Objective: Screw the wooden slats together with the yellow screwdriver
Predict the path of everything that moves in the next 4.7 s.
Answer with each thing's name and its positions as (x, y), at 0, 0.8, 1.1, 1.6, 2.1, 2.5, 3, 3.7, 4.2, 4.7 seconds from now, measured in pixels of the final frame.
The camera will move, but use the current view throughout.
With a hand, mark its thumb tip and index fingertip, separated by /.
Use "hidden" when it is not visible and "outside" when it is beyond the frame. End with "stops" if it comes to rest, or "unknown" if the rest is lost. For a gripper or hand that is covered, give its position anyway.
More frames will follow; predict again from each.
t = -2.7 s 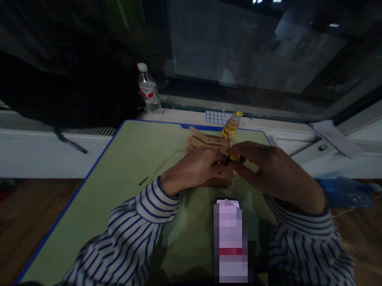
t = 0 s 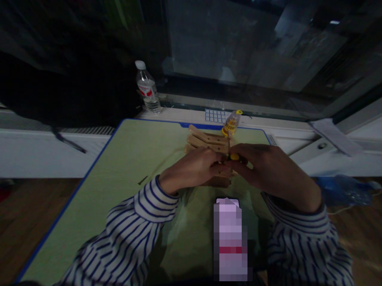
yellow and black screwdriver: (232, 159) (231, 159) (231, 160) (231, 160) (230, 161) (231, 160) (231, 160) (229, 166) (229, 166) (226, 166)
left hand: (228, 167)/(225, 173) (227, 166)/(228, 171) (221, 162)/(226, 159) (187, 167)/(184, 156) (186, 173)/(183, 162) (184, 178)/(183, 166) (185, 178)/(184, 166) (191, 171)/(187, 160) stops
right hand: (230, 164)/(233, 162) (233, 165)/(228, 157) (231, 164)/(229, 159) (230, 166)/(226, 154) (233, 167)/(229, 153) (233, 168)/(228, 153) (232, 171)/(227, 152) (223, 166)/(225, 163) (224, 169)/(226, 165) (224, 171)/(216, 160)

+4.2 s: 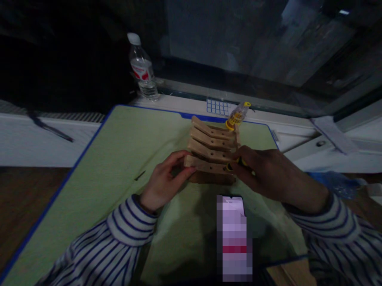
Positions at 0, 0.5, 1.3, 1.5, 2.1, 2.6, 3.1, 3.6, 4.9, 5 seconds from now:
right hand: (233, 167)/(234, 162) (234, 169)/(225, 157) (239, 165)/(230, 154) (236, 165)/(232, 152) (238, 167)/(232, 149) (236, 167)/(236, 152) (238, 168)/(240, 152) (237, 172)/(241, 153) (239, 172)/(245, 157) (238, 171)/(242, 158)

